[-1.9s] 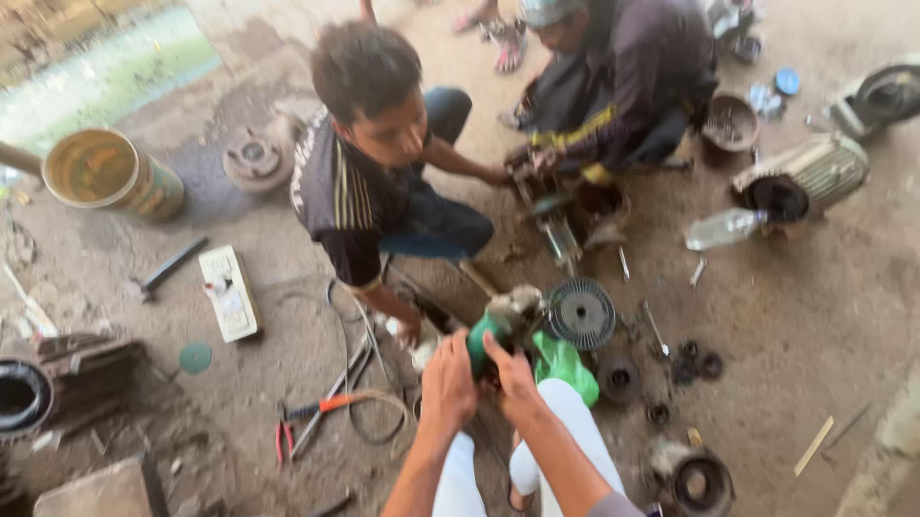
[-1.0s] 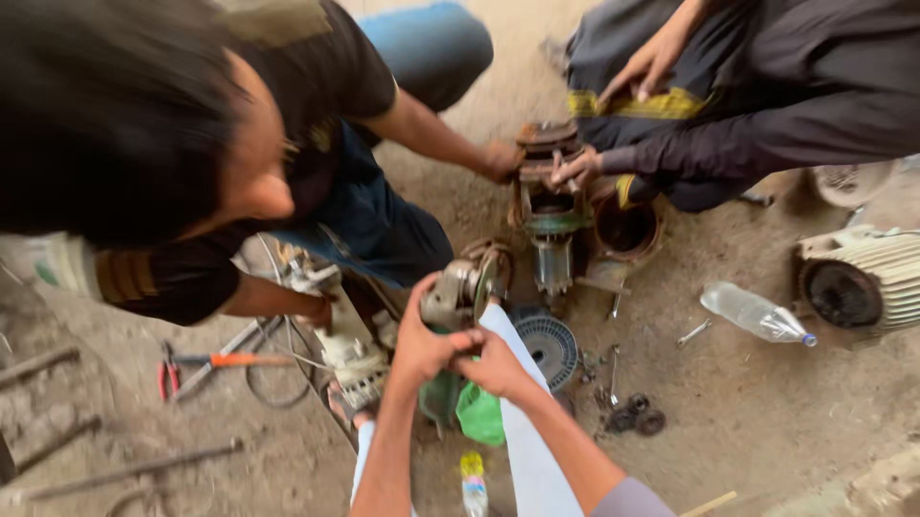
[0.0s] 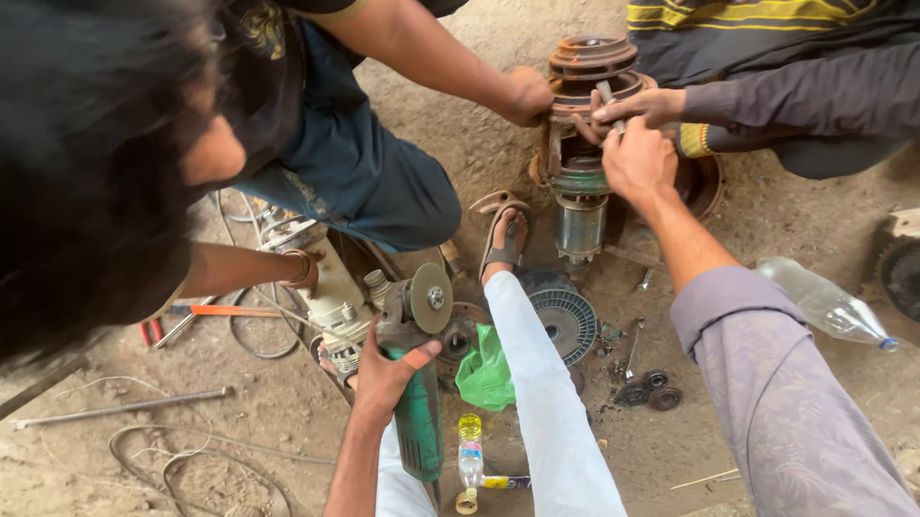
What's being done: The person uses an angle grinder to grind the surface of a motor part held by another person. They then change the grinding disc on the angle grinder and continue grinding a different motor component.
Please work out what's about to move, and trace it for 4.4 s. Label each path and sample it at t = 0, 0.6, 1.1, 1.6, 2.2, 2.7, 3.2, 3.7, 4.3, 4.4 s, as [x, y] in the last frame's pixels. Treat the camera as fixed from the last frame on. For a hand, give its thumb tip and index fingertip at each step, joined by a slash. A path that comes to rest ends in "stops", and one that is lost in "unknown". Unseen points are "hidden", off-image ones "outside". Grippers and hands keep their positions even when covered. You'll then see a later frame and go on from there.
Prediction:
green angle grinder: [411, 373] [447, 338] [452, 340] [449, 344] [444, 335] [432, 334] [415, 351] [426, 367] stops
steel chisel: [611, 109] [565, 285] [537, 260] [595, 242] [498, 380] [469, 345] [494, 344] [501, 282] [502, 300] [504, 301]
left hand: [438, 343]/[396, 305] [470, 305]/[443, 268] [469, 307]/[443, 276] [477, 312]/[414, 263] [458, 302]/[388, 261] [372, 261]/[440, 267] [338, 302]/[425, 310] [338, 314]/[428, 319] [344, 311]/[432, 304] [342, 317]/[433, 305]
right hand: [600, 111]/[626, 115] [592, 298]/[593, 272] [583, 272]/[571, 242] [597, 211]/[588, 217] [463, 366]/[461, 318] [437, 398]/[455, 333] [480, 362]/[475, 340] [515, 287]/[505, 260] [529, 311]/[525, 300] [531, 311]/[527, 298]

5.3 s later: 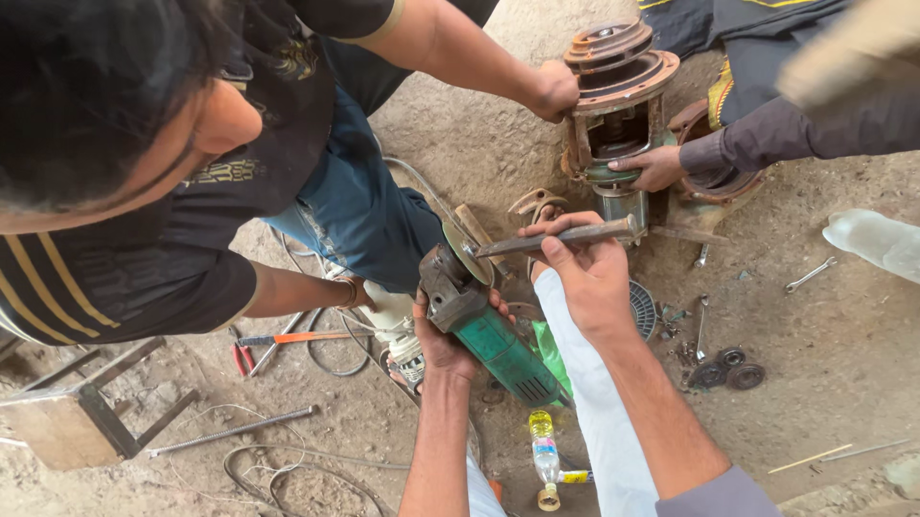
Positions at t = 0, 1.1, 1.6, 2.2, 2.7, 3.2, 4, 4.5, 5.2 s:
green angle grinder: [486, 330] [468, 335] [458, 334] [450, 344] [452, 349] [458, 358] [470, 373] [464, 387] [505, 384]
steel chisel: [555, 238] [518, 255] [499, 260] [499, 266] [494, 272] [485, 293] [511, 350] [533, 363] [541, 293]
left hand: [414, 286]/[482, 277] [397, 298]/[460, 286] [388, 295]/[450, 281] [387, 307]/[448, 294] [387, 307]/[446, 293] [394, 318]/[434, 285] [403, 350]/[462, 319] [397, 353]/[458, 316] [415, 360]/[483, 327]
right hand: [544, 243]/[553, 230] [504, 259]/[506, 246] [493, 262]/[495, 250] [486, 272]/[487, 263] [473, 280]/[477, 269] [472, 291]/[470, 283] [511, 356]/[500, 350] [524, 366]/[520, 361] [539, 301]/[532, 282]

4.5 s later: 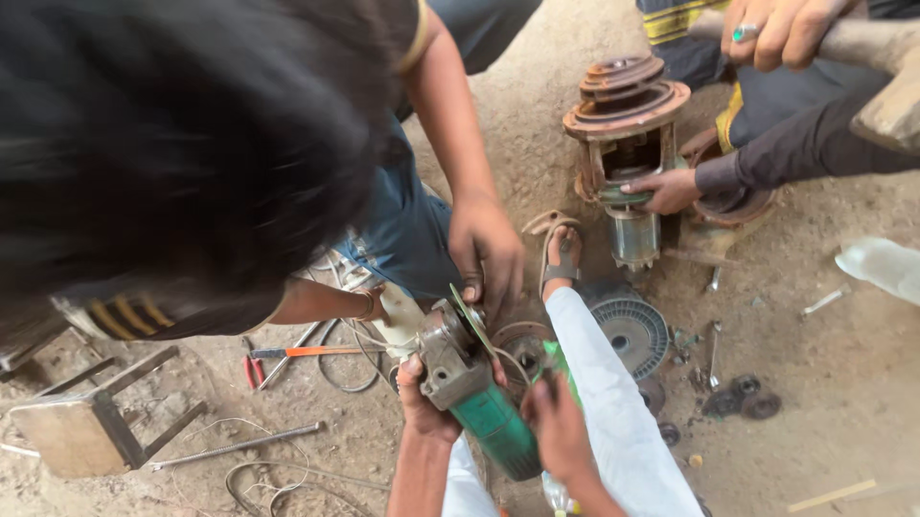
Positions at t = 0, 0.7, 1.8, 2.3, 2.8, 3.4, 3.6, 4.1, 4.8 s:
green angle grinder: [479, 399] [519, 401] [520, 391] [519, 366] [520, 359] [511, 366] [515, 372] [507, 376] [483, 374]
steel chisel: [546, 381] [557, 307] [546, 299] [550, 288] [554, 284] [539, 300] [554, 304] [551, 298] [528, 290]
left hand: [414, 362]/[474, 328] [428, 373]/[497, 342] [437, 355]/[505, 334] [440, 329]/[510, 311] [442, 325]/[511, 304] [435, 327]/[492, 299] [441, 325]/[512, 310] [428, 333]/[496, 317] [409, 333]/[479, 317]
right hand: [537, 383]/[533, 378] [555, 314]/[548, 296] [529, 311]/[534, 295] [526, 292]/[528, 284] [529, 287]/[533, 280] [518, 303]/[518, 295] [533, 303]/[534, 297] [524, 301]/[527, 294] [508, 293]/[506, 286]

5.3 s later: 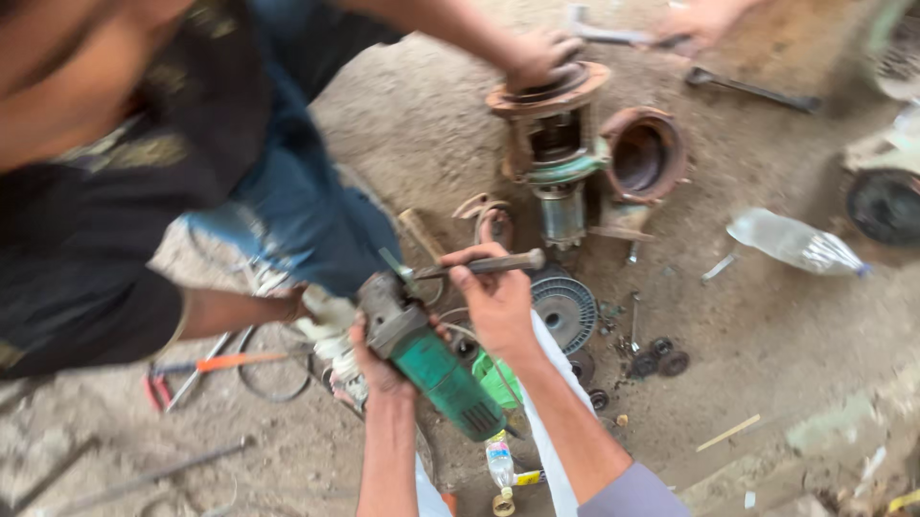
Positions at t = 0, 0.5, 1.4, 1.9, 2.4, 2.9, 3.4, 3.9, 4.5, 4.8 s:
green angle grinder: [424, 356] [410, 388] [364, 474] [361, 470] [361, 473] [354, 476] [357, 470] [358, 482] [361, 477] [364, 492]
steel chisel: [477, 266] [443, 291] [296, 422] [291, 407] [289, 419] [275, 426] [271, 424] [271, 440] [285, 427] [312, 428]
left hand: [352, 310]/[420, 297] [334, 353]/[395, 327] [288, 482]/[321, 433] [291, 477]/[317, 433] [292, 482]/[316, 434] [288, 489]/[307, 441] [287, 478]/[305, 430] [285, 490]/[302, 440] [292, 483]/[309, 440] [285, 495]/[302, 441]
right hand: [454, 270]/[455, 259] [422, 300]/[425, 291] [280, 436]/[279, 429] [282, 425]/[280, 416] [281, 437]/[277, 428] [271, 445]/[268, 435] [264, 438]/[260, 430] [257, 452]/[258, 451] [279, 443]/[279, 437] [296, 439]/[297, 438]

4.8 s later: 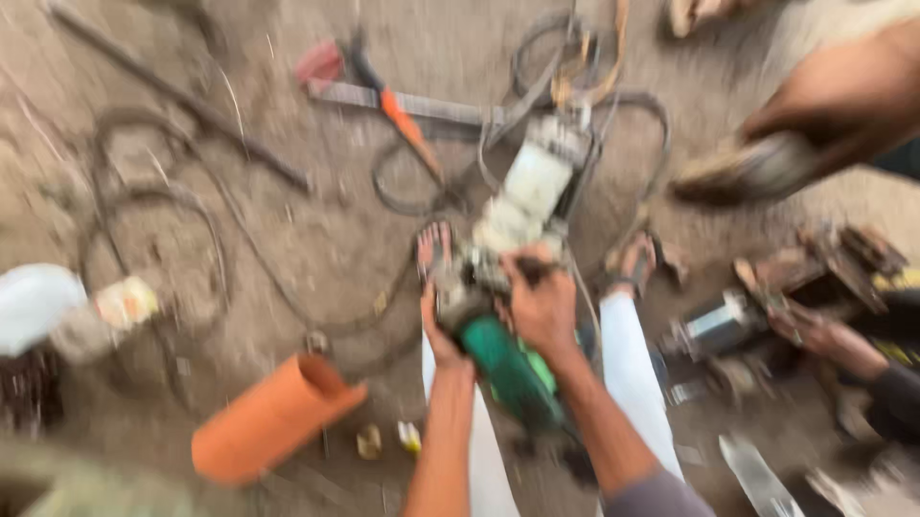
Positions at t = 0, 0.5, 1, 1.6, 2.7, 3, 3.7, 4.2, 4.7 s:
green angle grinder: [493, 349] [491, 354] [487, 355] [468, 368] [480, 361] [480, 362] [469, 379] [481, 372] [476, 371]
steel chisel: [529, 267] [544, 273] [541, 272] [512, 289] [535, 277] [530, 275] [525, 288] [534, 279] [512, 306]
left hand: [418, 280]/[478, 261] [415, 296]/[486, 279] [407, 297]/[492, 290] [386, 291]/[464, 282] [407, 300]/[487, 296] [407, 297]/[484, 290] [396, 325]/[470, 313] [409, 308]/[484, 303] [392, 292]/[471, 282]
right hand: [502, 259]/[502, 258] [520, 269]/[524, 263] [512, 270]/[515, 266] [488, 274]/[491, 272] [511, 278]/[515, 272] [509, 278]/[513, 271] [508, 286]/[510, 279] [511, 283]/[515, 277] [497, 288]/[498, 280]

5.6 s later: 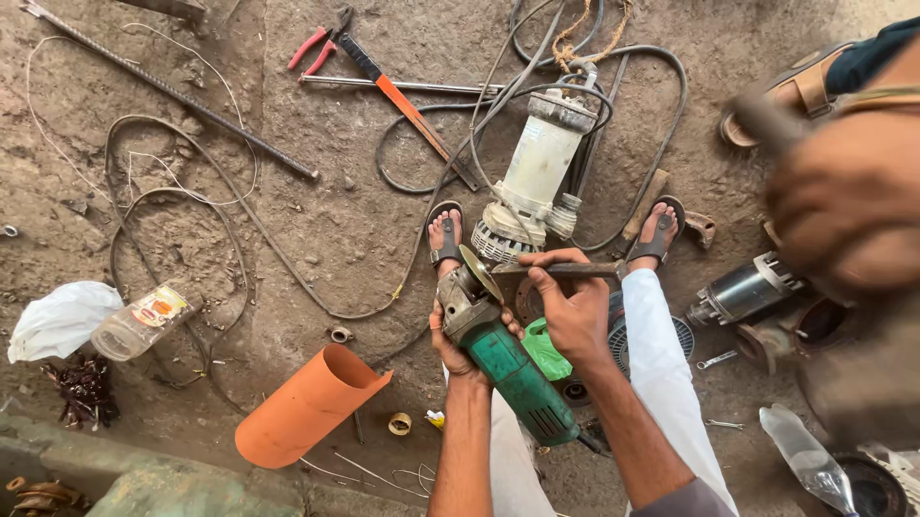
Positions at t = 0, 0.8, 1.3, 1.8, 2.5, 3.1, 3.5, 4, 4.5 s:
green angle grinder: [500, 356] [484, 361] [493, 357] [477, 374] [488, 360] [463, 366] [475, 371] stops
steel chisel: [558, 270] [535, 277] [536, 272] [512, 286] [530, 273] [498, 294] [507, 284] [508, 278] [496, 303]
left hand: [424, 301]/[496, 286] [408, 307]/[482, 295] [416, 302]/[488, 290] [395, 318]/[469, 305] [412, 304]/[484, 291] [378, 303]/[448, 289] [395, 321]/[458, 299] [401, 315]/[471, 301] [391, 321]/[455, 299]
right hand: [535, 272]/[539, 267] [514, 280]/[517, 274] [518, 276]/[521, 270] [491, 283]/[489, 275] [512, 275]/[514, 270] [478, 284]/[476, 278] [492, 287]/[495, 278] [490, 283]/[492, 277] [480, 295]/[479, 288]

